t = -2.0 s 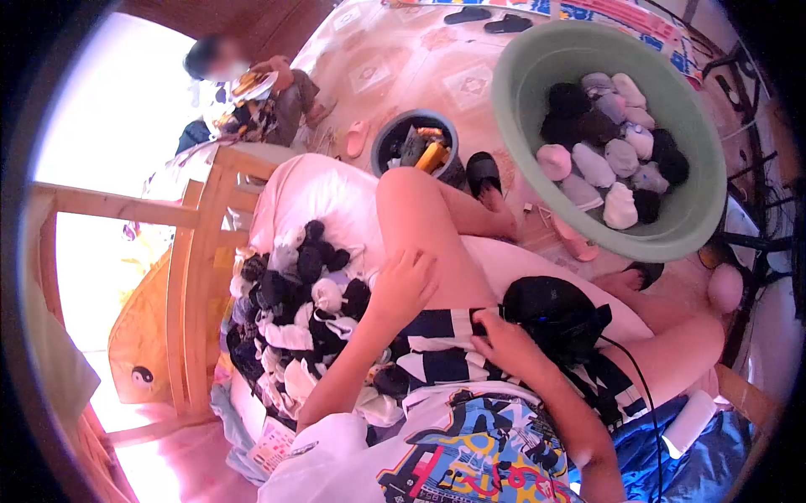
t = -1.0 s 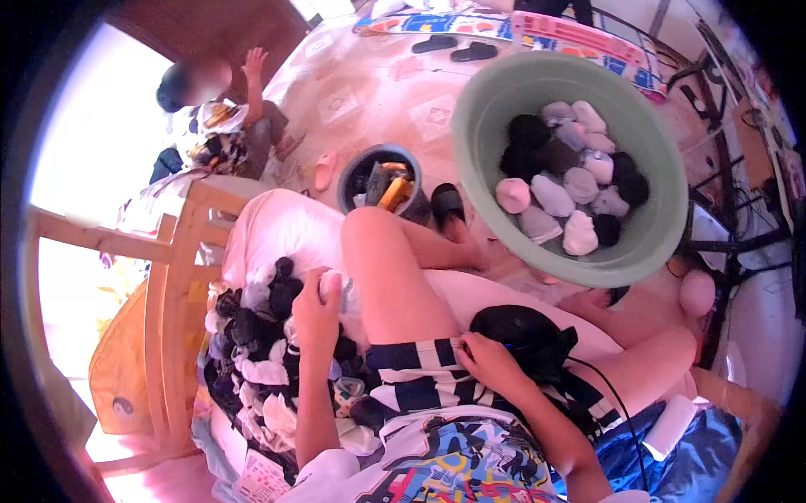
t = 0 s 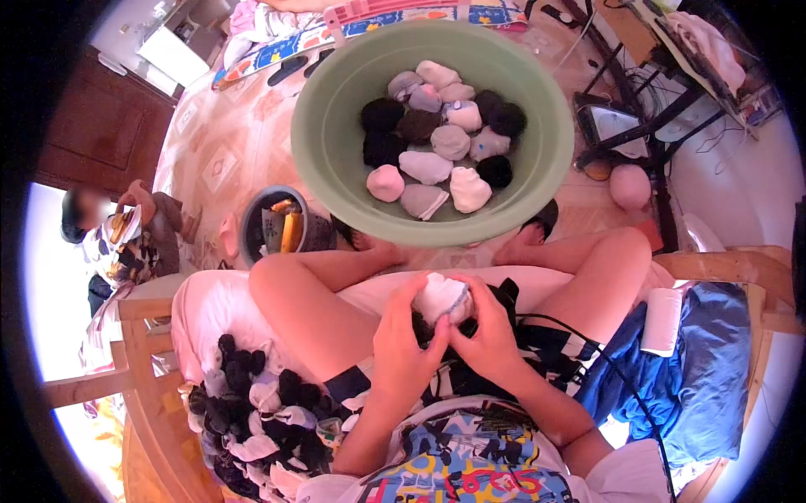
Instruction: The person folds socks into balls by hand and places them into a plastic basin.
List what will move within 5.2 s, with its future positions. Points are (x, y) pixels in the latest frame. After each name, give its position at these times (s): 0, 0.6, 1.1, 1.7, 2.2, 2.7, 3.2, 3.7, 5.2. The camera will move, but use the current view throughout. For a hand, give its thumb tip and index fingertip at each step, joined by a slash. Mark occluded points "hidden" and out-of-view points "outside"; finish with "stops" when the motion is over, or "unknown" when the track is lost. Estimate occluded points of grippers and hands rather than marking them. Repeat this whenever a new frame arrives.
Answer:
white socks with blue-gray cuffs: (442, 299) (430, 313) (421, 327) (418, 301) (414, 286) (446, 295) (475, 282) (442, 298) (444, 282)
left hand: (442, 316)/(424, 280) (391, 298)/(398, 294) (368, 282)/(378, 279) (352, 288)/(350, 277) (400, 301)/(399, 284) (419, 297)/(423, 280) (451, 303)/(445, 273) (403, 275)/(416, 273) (444, 296)/(428, 266)
right hand: (445, 322)/(453, 278) (430, 325)/(427, 288) (450, 328)/(442, 308) (494, 280)/(496, 273) (448, 307)/(449, 301) (468, 302)/(461, 301) (453, 307)/(450, 292) (469, 287)/(457, 288) (466, 293)/(458, 287)

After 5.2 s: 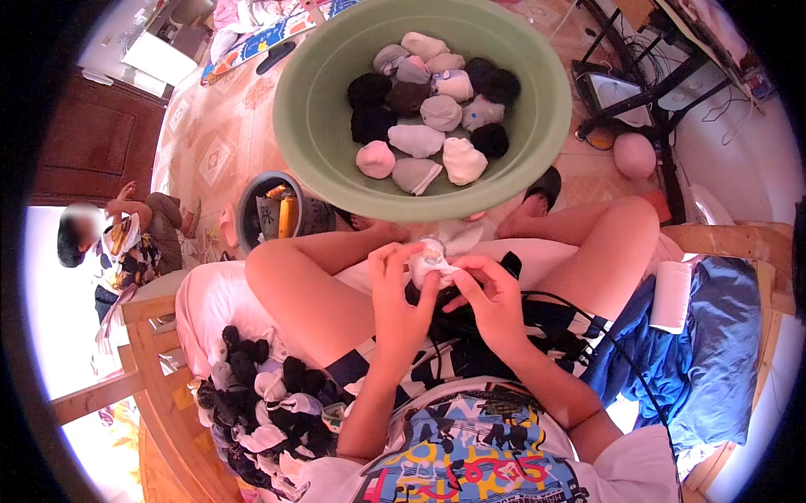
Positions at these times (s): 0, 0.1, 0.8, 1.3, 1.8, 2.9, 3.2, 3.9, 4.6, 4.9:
white socks with blue-gray cuffs: (432, 260) (441, 265) (431, 302) (422, 278) (433, 268) (422, 298) (405, 318) (393, 273) (429, 262) (428, 273)
left hand: (437, 275)/(417, 244) (435, 276)/(429, 249) (397, 288)/(406, 284) (432, 307)/(398, 259) (441, 287)/(410, 257) (380, 274)/(421, 271) (356, 282)/(388, 296) (382, 296)/(379, 276) (435, 294)/(430, 282) (390, 274)/(413, 251)
right hand: (460, 271)/(452, 265) (464, 273)/(456, 266) (464, 281)/(456, 283) (449, 293)/(459, 261) (461, 282)/(461, 263) (454, 291)/(450, 279) (436, 317)/(432, 314) (423, 296)/(422, 269) (464, 264)/(455, 248) (461, 275)/(444, 263)

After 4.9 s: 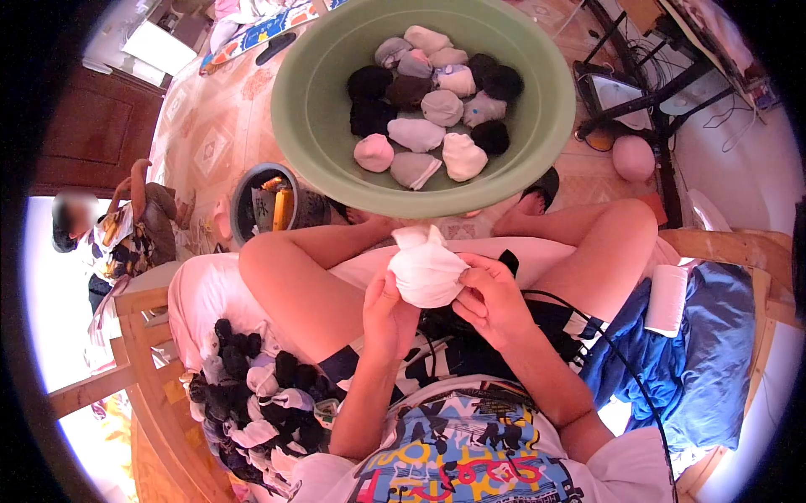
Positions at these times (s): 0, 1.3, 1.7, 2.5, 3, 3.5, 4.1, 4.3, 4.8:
white socks with blue-gray cuffs: (426, 270) (435, 266) (445, 257) (431, 279) (434, 266) (430, 277) (445, 258) (443, 264) (452, 259)
left hand: (387, 270)/(411, 247) (431, 283)/(418, 245) (419, 259)/(421, 249) (406, 257)/(410, 255) (401, 258)/(395, 253) (407, 251)/(407, 243) (430, 273)/(421, 248) (429, 274)/(422, 251) (430, 271)/(433, 260)
right hand: (460, 273)/(443, 261) (458, 277)/(457, 256) (469, 267)/(462, 250) (452, 269)/(446, 258) (456, 266)/(450, 251) (450, 277)/(436, 270) (445, 274)/(459, 240) (451, 279)/(458, 249) (465, 266)/(454, 245)

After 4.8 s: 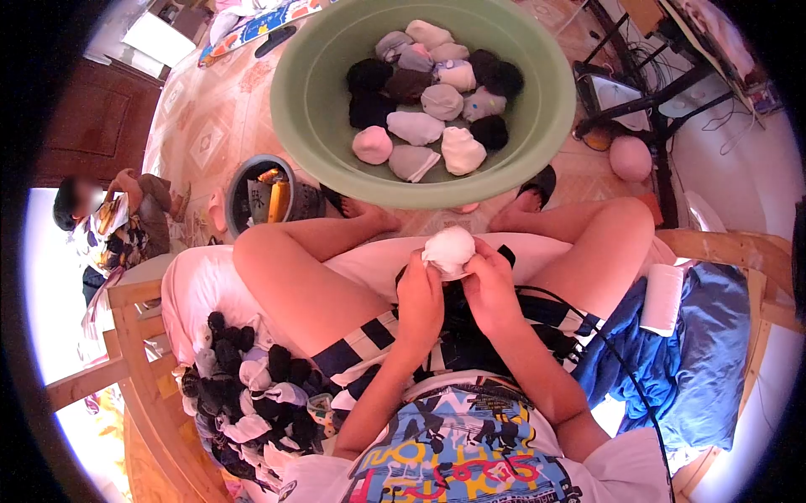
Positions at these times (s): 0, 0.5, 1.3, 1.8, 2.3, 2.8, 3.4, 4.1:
white socks with blue-gray cuffs: (450, 251) (428, 257) (421, 264) (421, 284) (442, 286) (420, 268) (427, 287) (423, 288)
left hand: (427, 264)/(430, 252) (398, 253)/(415, 242) (395, 255)/(402, 259) (395, 265)/(404, 271) (414, 246)/(423, 251) (386, 244)/(390, 249) (392, 252)/(400, 260) (417, 297)/(418, 245)
right hand: (463, 259)/(451, 237) (450, 264)/(447, 260) (437, 276)/(450, 244) (437, 279)/(433, 262) (463, 280)/(451, 268) (431, 279)/(427, 251) (435, 323)/(426, 270) (453, 289)/(450, 247)

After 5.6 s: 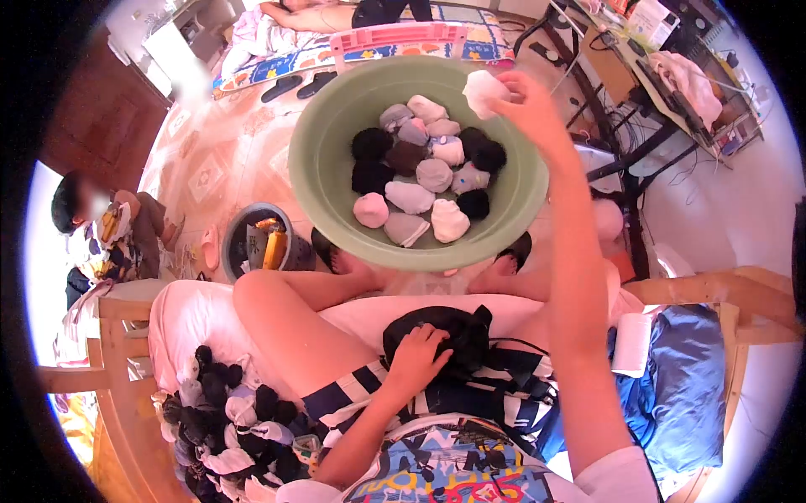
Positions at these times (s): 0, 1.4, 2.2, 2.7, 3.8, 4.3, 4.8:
white socks with blue-gray cuffs: (485, 93) (458, 119) stops
black socks: hidden hidden (245, 334) (400, 330) (415, 332) (404, 347) (412, 339)
left hand: (448, 349)/(445, 334) (244, 348)/(234, 344) (237, 323)/(237, 310) (378, 345)/(381, 296) (392, 324)/(386, 297) (380, 321)/(386, 306) (363, 310)/(375, 308)
right hand: (490, 104)/(498, 82) (323, 364)/(325, 364) (338, 374)/(334, 369) (402, 377)/(415, 325) (433, 342)/(427, 314) (420, 330)/(405, 317) (432, 312)/(417, 303)

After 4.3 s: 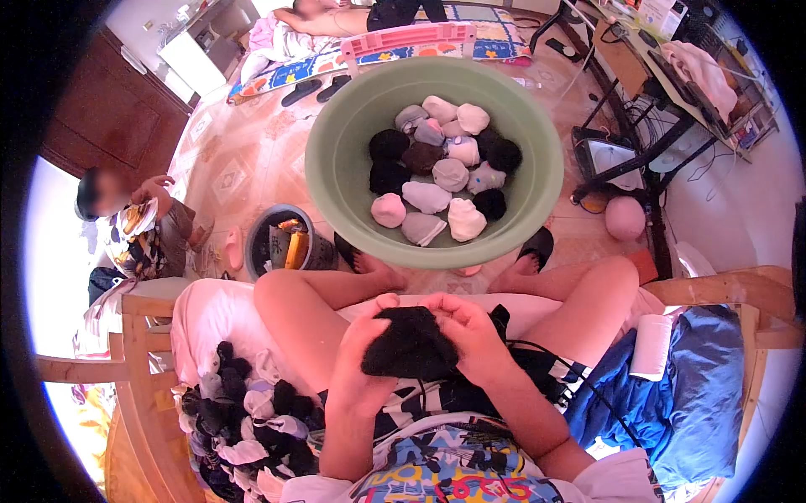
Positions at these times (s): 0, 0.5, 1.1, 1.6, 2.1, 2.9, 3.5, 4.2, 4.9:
black socks: (409, 343) (419, 335) (445, 309) (424, 323) (390, 326) (426, 309) (427, 303) (423, 300) (416, 317)
left hand: (385, 316)/(393, 302) (370, 306)/(382, 304) (403, 317)/(395, 296) (368, 315)/(384, 312) (367, 314)/(377, 315) (420, 310)/(418, 303) (431, 315)/(420, 293) (411, 307)/(403, 291) (385, 312)/(396, 298)
right hand: (427, 327)/(412, 314) (439, 309)/(426, 300) (519, 272)/(494, 259) (502, 276)/(479, 266) (420, 320)/(414, 318) (444, 302)/(442, 299) (433, 323)/(438, 295) (423, 314)/(435, 299) (452, 307)/(443, 294)

